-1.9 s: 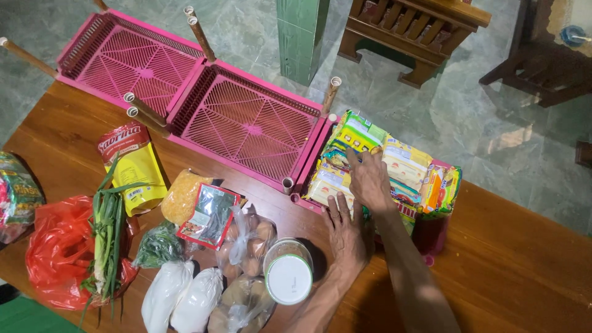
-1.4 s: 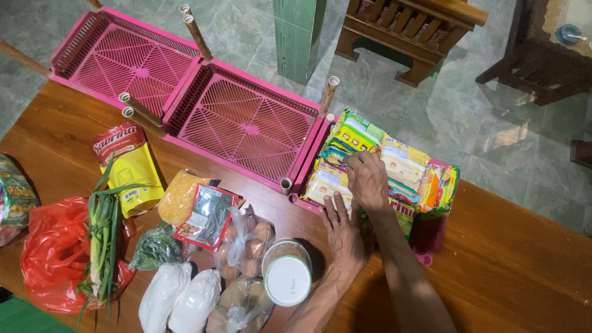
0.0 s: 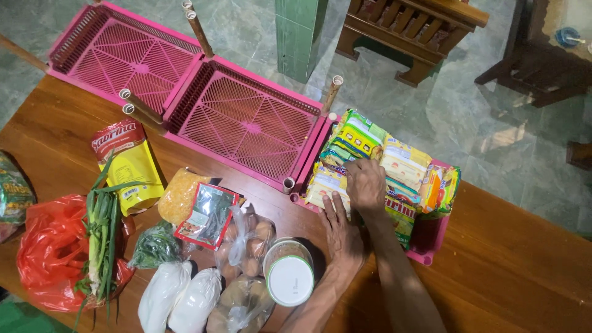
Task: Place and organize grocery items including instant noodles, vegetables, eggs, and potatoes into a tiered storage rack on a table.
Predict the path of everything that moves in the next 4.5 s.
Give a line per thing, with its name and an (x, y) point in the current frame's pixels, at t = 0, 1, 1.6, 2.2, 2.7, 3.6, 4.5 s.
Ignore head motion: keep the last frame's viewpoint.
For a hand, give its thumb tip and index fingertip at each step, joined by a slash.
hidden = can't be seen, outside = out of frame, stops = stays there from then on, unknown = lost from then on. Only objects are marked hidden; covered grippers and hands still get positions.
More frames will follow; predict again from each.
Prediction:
Sarimi noodle packet with yellow-green front: (398, 220) (398, 220) (400, 222) (402, 226) (405, 206) (342, 185) (336, 179)
left hand: (365, 227)/(350, 200) (372, 227)/(363, 212) (380, 231)/(373, 220) (378, 235)/(371, 221) (380, 220)/(367, 202) (349, 221)/(338, 207) (362, 227)/(354, 215)
right hand: (349, 172)/(346, 163) (439, 228)/(441, 221) (411, 228)/(414, 222) (410, 237)/(421, 226) (420, 218)/(416, 205) (355, 195)/(358, 191) (401, 213)/(404, 208)

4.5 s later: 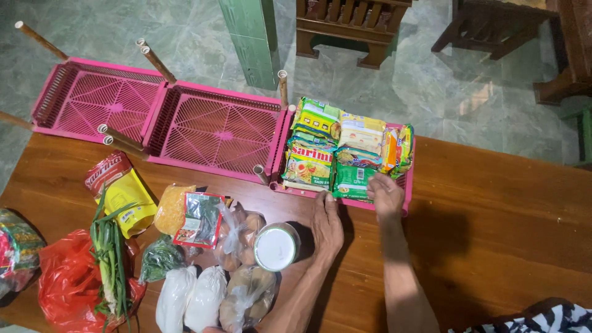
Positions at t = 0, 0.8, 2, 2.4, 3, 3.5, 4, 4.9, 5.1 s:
green noodle packet with barcode: (355, 180) (376, 170) (372, 179) (372, 207) (365, 315) outside outside (305, 226) (303, 166)
left hand: (328, 196)/(323, 190) (361, 191)/(340, 180) (366, 204)/(342, 185) (360, 222)/(345, 207) (353, 289)/(350, 286) (338, 332)/(338, 315) (323, 331)/(325, 312) (299, 211)/(298, 196) (294, 162)/(287, 147)
right hand: (371, 180)/(374, 175) (380, 180)/(383, 179) (375, 184)/(384, 180) (382, 210)/(388, 203) (384, 297)/(387, 285) (376, 313)/(369, 303) (369, 313)/(358, 305) (353, 216)/(348, 207) (339, 171)/(338, 165)

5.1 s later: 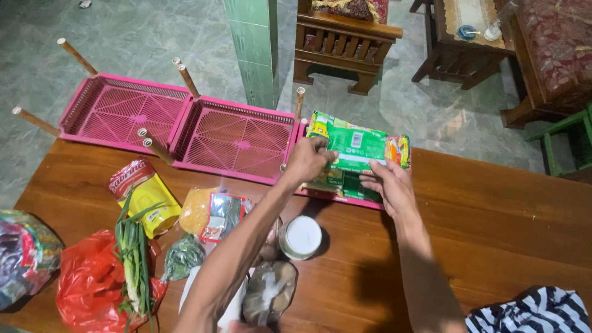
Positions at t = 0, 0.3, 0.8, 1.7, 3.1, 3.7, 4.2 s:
green noodle packet with barcode: (356, 148) (347, 133) (335, 134) stops
left hand: (336, 153)/(326, 143) (329, 136)/(321, 126) (316, 137)/(315, 132) (316, 135)/(313, 129) (354, 186)/(349, 174) (383, 212)/(378, 204) (380, 211)/(373, 190)
right hand: (373, 162)/(369, 160) (362, 139)/(360, 138) (347, 136)/(346, 135) (345, 143)/(351, 139) (407, 208)/(405, 204) (412, 211)/(410, 207) (394, 189)/(395, 187)

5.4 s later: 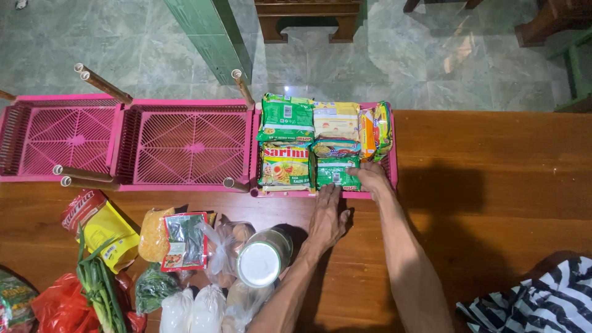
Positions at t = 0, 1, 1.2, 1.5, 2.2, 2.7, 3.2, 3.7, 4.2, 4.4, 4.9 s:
green noodle packet with barcode: (338, 174) (344, 175) (347, 177) (353, 175) (345, 131) (338, 119) (338, 117) (335, 112) stops
left hand: (345, 211)/(337, 186) (337, 205)/(328, 186) (336, 205)/(324, 184) (333, 199)/(315, 183) (329, 153)/(316, 142) (331, 137)/(315, 129) (332, 138)/(316, 130) (328, 148)/(314, 137) (343, 218)/(340, 202) (325, 268)/(325, 253) (258, 303)/(248, 285)
right hand: (347, 170)/(357, 167) (347, 173)/(350, 171) (350, 174)/(351, 172) (358, 173)/(358, 169) (356, 133)/(359, 123) (351, 118)/(354, 114) (358, 117)/(367, 106) (371, 124)/(376, 113) (365, 186)/(368, 179) (358, 226)/(360, 217) (319, 282)/(332, 259)

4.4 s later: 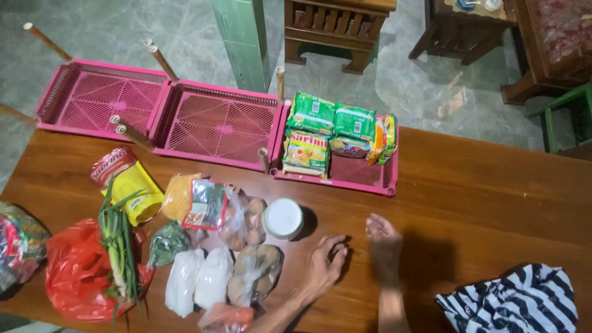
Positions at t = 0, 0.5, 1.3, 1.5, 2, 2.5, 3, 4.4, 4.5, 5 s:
green can with white lid: (283, 218) (283, 218) (282, 224) (286, 225) (333, 224) (369, 201) (367, 165) (357, 151) stops
left hand: (343, 250)/(343, 238) (280, 272)/(271, 256) (297, 237)/(262, 205) (298, 234)/(268, 205) (347, 240)/(318, 198) (359, 211)/(342, 182) (357, 200)/(344, 177) stops
right hand: (370, 223)/(371, 217) (332, 266)/(344, 250) (287, 255)/(309, 216) (284, 256)/(311, 215) (322, 237)/(346, 206) (357, 209)/(386, 188) (358, 174)/(380, 157) (347, 164)/(362, 143) stops

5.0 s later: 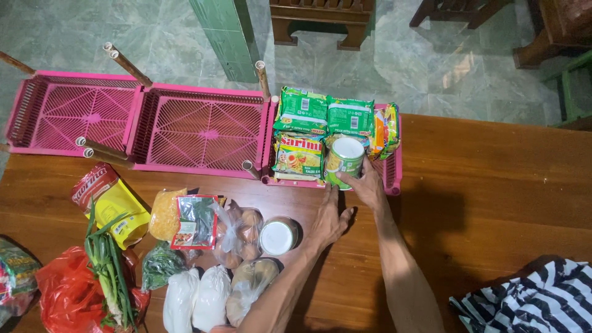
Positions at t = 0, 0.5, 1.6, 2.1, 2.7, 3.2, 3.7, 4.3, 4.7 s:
green can with white lid: (344, 162) (345, 165) (340, 177) stops
green can with white lid: (278, 237) (278, 237) (279, 240) (281, 242) (286, 237) (289, 238) (294, 241) (302, 243) (308, 244)
left hand: (351, 210)/(333, 185) (345, 216)/(327, 189) (277, 285)/(270, 266) (272, 278)/(252, 251) (284, 272)/(258, 239) (290, 266)/(262, 233) (292, 266)/(273, 233) (299, 265)/(281, 233) (304, 270)/(290, 240)
right hand: (337, 175)/(355, 150) (345, 182)/(370, 157) (335, 270)/(359, 245) (308, 279)/(332, 250) (296, 277)/(321, 247) (290, 280)/(313, 248) (289, 277)/(313, 247) (291, 277)/(314, 249) (299, 281)/(322, 252)

